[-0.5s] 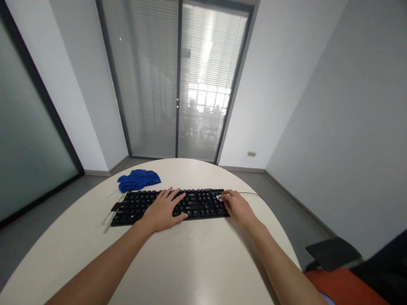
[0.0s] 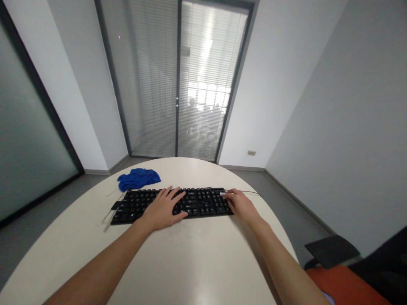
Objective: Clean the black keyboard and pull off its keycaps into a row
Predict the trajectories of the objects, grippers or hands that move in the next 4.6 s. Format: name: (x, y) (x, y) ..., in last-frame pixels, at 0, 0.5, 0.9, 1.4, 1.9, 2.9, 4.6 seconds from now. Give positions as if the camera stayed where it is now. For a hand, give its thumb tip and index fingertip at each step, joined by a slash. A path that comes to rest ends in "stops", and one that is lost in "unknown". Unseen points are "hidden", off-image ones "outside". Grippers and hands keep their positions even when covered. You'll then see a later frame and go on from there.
small white cleaning wipe: (223, 195) (224, 199) (225, 201) (228, 206) (227, 206) (215, 209) hidden
right hand: (229, 200)/(221, 196) (231, 205)/(224, 205) (232, 207)/(225, 208) (233, 210)/(228, 209) (232, 209)/(228, 212) (221, 213)/(218, 215) unknown

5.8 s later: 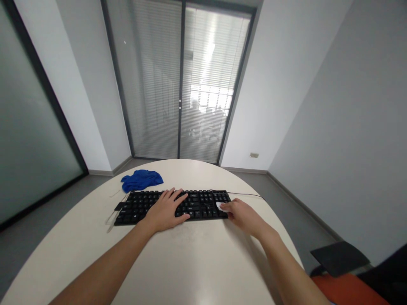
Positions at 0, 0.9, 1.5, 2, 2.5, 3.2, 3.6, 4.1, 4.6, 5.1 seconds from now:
small white cleaning wipe: (219, 205) (222, 198) (227, 211) (225, 195) (231, 208) (217, 209) (212, 210) (206, 212) (202, 216) (206, 208)
right hand: (232, 214)/(222, 213) (233, 206)/(222, 201) (237, 212)/(229, 212) (234, 202)/(225, 197) (241, 213)/(235, 215) (227, 215)/(219, 212) (221, 219)/(213, 217) (215, 220)/(207, 220) (211, 223)/(202, 223) (215, 216)/(205, 213)

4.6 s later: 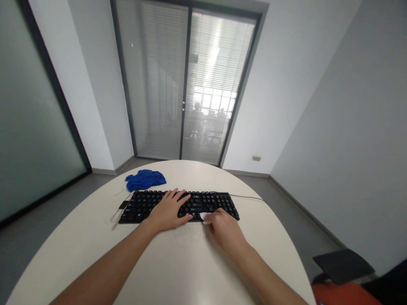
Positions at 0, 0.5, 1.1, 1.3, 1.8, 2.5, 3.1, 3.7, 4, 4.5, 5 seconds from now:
black keyboard: (179, 207) (179, 207) (179, 208) (180, 209) (180, 209) (183, 212) (183, 212) (183, 212) (183, 212) (186, 214) (189, 216)
small white cleaning wipe: (204, 217) (208, 209) (211, 201) (210, 201) (207, 203) (208, 205) (212, 200) (216, 203) (219, 198) (217, 199) (215, 200)
left hand: (191, 216)/(191, 196) (191, 216)/(191, 196) (191, 218)/(192, 198) (191, 219)/(193, 199) (191, 220)/(194, 200) (194, 224)/(197, 203) unknown
right hand: (213, 224)/(205, 224) (217, 217)/(207, 214) (220, 210)/(209, 204) (219, 209)/(209, 203) (219, 210)/(207, 205) (219, 211)/(207, 207) (221, 206)/(211, 202) (226, 207)/(216, 204) (226, 204)/(217, 198) (224, 205)/(215, 200) (222, 206)/(213, 201)

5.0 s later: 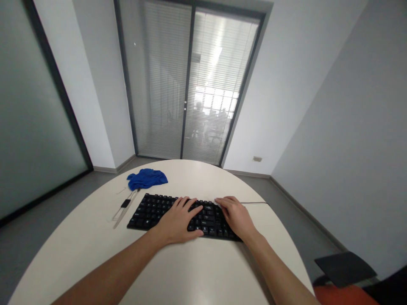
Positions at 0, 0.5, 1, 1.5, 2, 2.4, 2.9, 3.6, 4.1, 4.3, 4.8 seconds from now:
small white cleaning wipe: (216, 201) (213, 201) (212, 207) (208, 206) (208, 205) (208, 205) (207, 207) (214, 204) (217, 210) (212, 207) (212, 207)
left hand: (200, 233)/(203, 207) (202, 233)/(204, 208) (206, 236)/(205, 206) (206, 235)/(203, 206) (207, 236)/(203, 206) (207, 235)/(204, 206) (207, 233)/(203, 205) (208, 227)/(208, 207) (206, 226)/(204, 206) unknown
right hand: (223, 207)/(214, 201) (220, 206)/(211, 201) (219, 210)/(210, 206) (217, 213)/(206, 210) (217, 213)/(205, 210) (219, 212)/(207, 210) (218, 214)/(206, 213) (223, 211)/(212, 208) (223, 220)/(214, 218) (220, 217)/(210, 215) (220, 216)/(210, 214)

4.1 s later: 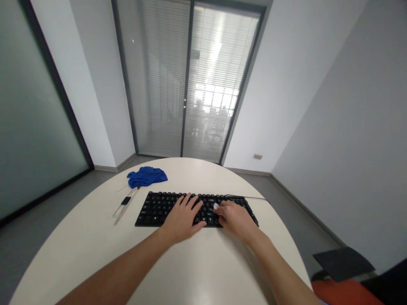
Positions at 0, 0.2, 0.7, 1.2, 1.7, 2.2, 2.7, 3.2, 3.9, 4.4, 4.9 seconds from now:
small white cleaning wipe: (216, 207) (211, 204) (212, 204) (214, 203) (217, 212) (216, 211) (214, 216) (211, 215) (203, 210) (206, 204) (210, 202)
right hand: (222, 217)/(214, 214) (220, 213)/(210, 211) (219, 212)/(210, 210) (222, 212)/(212, 209) (225, 217)/(215, 218) (224, 216)/(213, 217) (224, 220)/(216, 223) (219, 219)/(209, 221) (214, 218)/(200, 215) (216, 211)/(205, 209) (219, 209)/(208, 205)

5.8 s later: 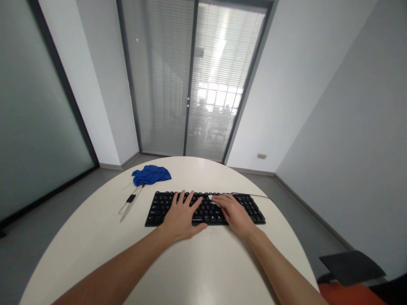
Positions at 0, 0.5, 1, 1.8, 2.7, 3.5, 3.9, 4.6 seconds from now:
black keyboard: (205, 208) (210, 214) (210, 213) (211, 213) (211, 211) hidden hidden (213, 210)
small white cleaning wipe: (211, 197) (219, 198) (215, 199) (211, 204) (209, 207) (217, 222) (221, 219) (208, 212)
left hand: (206, 225)/(202, 198) (211, 232)/(207, 203) (211, 232)/(208, 203) (211, 231)/(203, 200) (200, 229)/(203, 202) unknown
right hand: (223, 206)/(209, 200) (226, 204)/(216, 197) (220, 201)/(211, 198) (220, 210)/(206, 207) (218, 214)/(206, 210) (220, 224)/(210, 226) (225, 219)/(215, 221) (220, 221)/(205, 217)

